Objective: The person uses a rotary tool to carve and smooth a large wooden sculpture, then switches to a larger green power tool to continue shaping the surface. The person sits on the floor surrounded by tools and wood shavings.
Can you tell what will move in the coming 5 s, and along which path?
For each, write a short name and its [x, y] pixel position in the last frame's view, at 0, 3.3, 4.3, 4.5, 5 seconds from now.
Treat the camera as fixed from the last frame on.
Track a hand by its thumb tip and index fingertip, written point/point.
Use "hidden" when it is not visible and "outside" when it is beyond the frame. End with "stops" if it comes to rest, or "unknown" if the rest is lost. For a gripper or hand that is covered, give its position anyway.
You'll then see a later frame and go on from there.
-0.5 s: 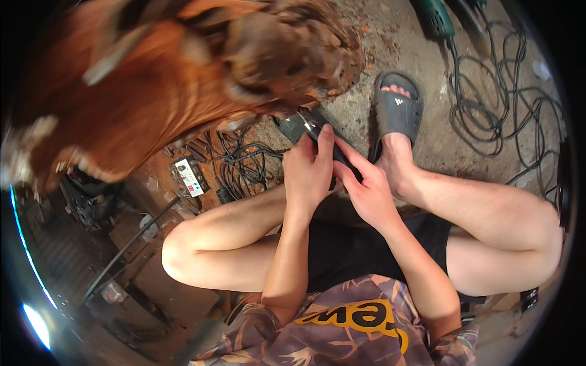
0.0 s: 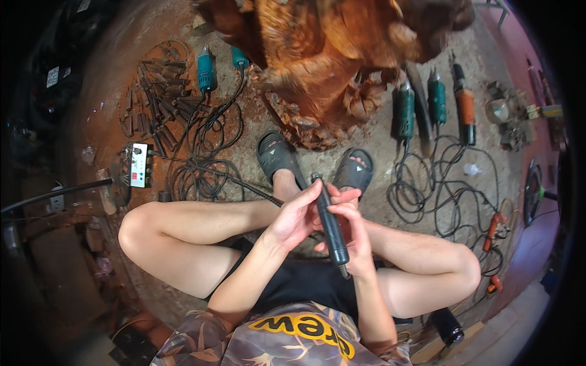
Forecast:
slim black rotary tool: [331, 224] [413, 236] [424, 226] [422, 219] [421, 217]
large carved wooden sculpture: [325, 55] [333, 52] [294, 12] [294, 12] [283, 11]
right hand: [313, 254]/[327, 209] [415, 240]/[424, 217] [426, 234]/[430, 215] [426, 225]/[429, 207] [424, 222]/[429, 204]

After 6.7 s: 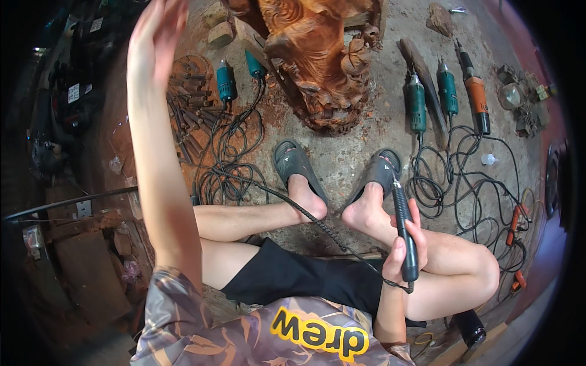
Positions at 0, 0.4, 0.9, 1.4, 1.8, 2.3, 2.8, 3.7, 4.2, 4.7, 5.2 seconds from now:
slim black rotary tool: [405, 231] [298, 246] [195, 212] [143, 191] [184, 179] [164, 178] [148, 175] [153, 171] stops
large carved wooden sculpture: [316, 46] [316, 46] [316, 46] [316, 46] [316, 46] [316, 46] [316, 46] [316, 46] [312, 33] [309, 23] [333, 33]
left hand: [160, 12]/[167, 5] [256, 217]/[307, 217] [166, 186]/[186, 191] [144, 180]/[147, 184] [188, 173]/[188, 181] [163, 171]/[171, 176] [154, 168]/[152, 178] [136, 69]/[138, 65] unknown
right hand: [396, 240]/[404, 220] [287, 260]/[272, 243] [309, 226]/[293, 204] [329, 220]/[319, 204] [330, 210]/[322, 194] [321, 204]/[311, 188] [336, 213]/[328, 196] unknown

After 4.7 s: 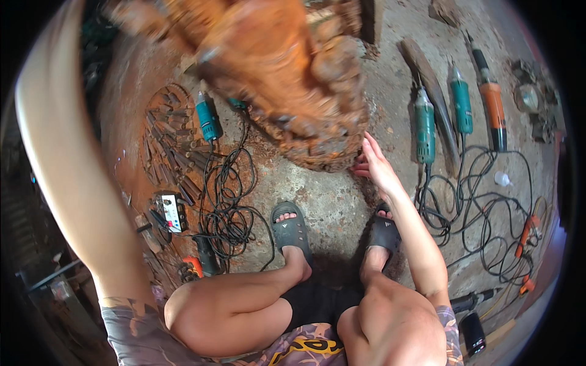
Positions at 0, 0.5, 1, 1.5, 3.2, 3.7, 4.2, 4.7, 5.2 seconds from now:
large carved wooden sculpture: [275, 64] [313, 58] [316, 65] [315, 68] hidden [252, 65] stops
bright teal die grinder: [207, 119] [207, 119] [207, 119] [207, 119] [207, 119] [207, 119] [207, 119] [211, 109] [245, 219]
left hand: outside/[124, 298] [278, 334]/[284, 320] [277, 320]/[294, 274] [275, 348]/[294, 309] unknown
right hand: [364, 139]/[364, 133] [377, 136]/[380, 126] [372, 156]/[378, 134] [381, 196]/[380, 181] [405, 211]/[405, 199] [440, 230]/[442, 220] [440, 183]/[439, 169] [501, 224]/[503, 207] [326, 280]/[330, 236]

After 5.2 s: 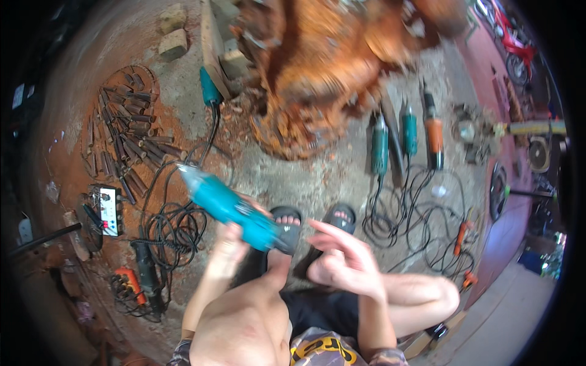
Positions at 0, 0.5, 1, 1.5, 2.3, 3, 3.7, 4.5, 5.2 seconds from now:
bright teal die grinder: [229, 209] [380, 250] [375, 206] [363, 180] [363, 176] [366, 174] [365, 177] [363, 183] [362, 190]
left hand: [226, 222]/[247, 194] [356, 240]/[378, 234] [347, 204]/[361, 187] [338, 181]/[348, 163] [330, 175]/[347, 156] [331, 174]/[348, 154] [334, 175]/[347, 158] [340, 182]/[350, 164] [337, 186]/[351, 169]
right hand: [326, 265]/[321, 224] [393, 285]/[382, 238] [408, 236]/[387, 200] [376, 202]/[376, 177] [371, 195]/[375, 168] [374, 192]/[377, 165] [372, 196]/[377, 169] [372, 205]/[379, 179] [371, 210]/[378, 186]

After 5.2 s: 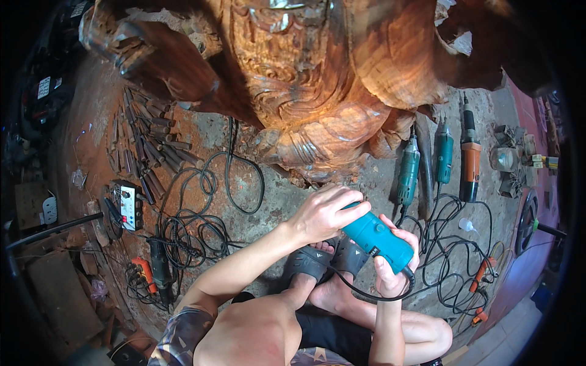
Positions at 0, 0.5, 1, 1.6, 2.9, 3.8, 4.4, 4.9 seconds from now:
bright teal die grinder: [372, 234] [372, 231] [376, 229] [381, 222] [388, 218] [393, 218] [389, 212] [387, 216]
left hand: [350, 220]/[366, 205] [349, 215]/[366, 203] [353, 215]/[370, 202] [357, 212]/[373, 197] [361, 206]/[379, 192] [360, 207]/[380, 191] [355, 202]/[374, 185] [356, 206]/[374, 190]
right hand: [377, 260]/[393, 229] [377, 256]/[394, 226] [383, 255]/[399, 223] [391, 247]/[404, 214] [400, 240]/[411, 204] [405, 238]/[415, 204] [402, 234]/[410, 198] [398, 239]/[408, 203]

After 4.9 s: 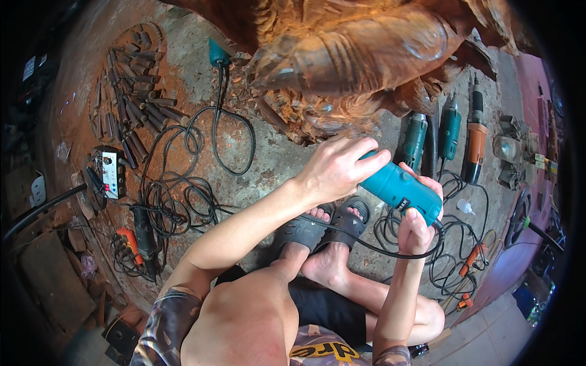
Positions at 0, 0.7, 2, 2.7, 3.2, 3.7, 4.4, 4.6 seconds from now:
bright teal die grinder: [396, 186] [361, 218] [360, 222] [210, 166] hidden hidden [232, 89] [232, 89]
dark green die grinder: [450, 131] [450, 131] [450, 131] [450, 131] [450, 131] [457, 145] [373, 273] [372, 261]
left hand: [360, 172]/[383, 155] [340, 205]/[363, 195] [344, 205]/[363, 201] [193, 145]/[208, 137] [169, 68]/[176, 63] [167, 92]/[162, 85] [359, 252]/[378, 245] [356, 238]/[373, 233]
right hand: [408, 214]/[419, 175] [352, 240]/[372, 208] [358, 247]/[373, 214] [390, 251]/[398, 221] [443, 173]/[453, 169] [451, 154]/[450, 152] [370, 316]/[387, 277] [380, 317]/[389, 267]

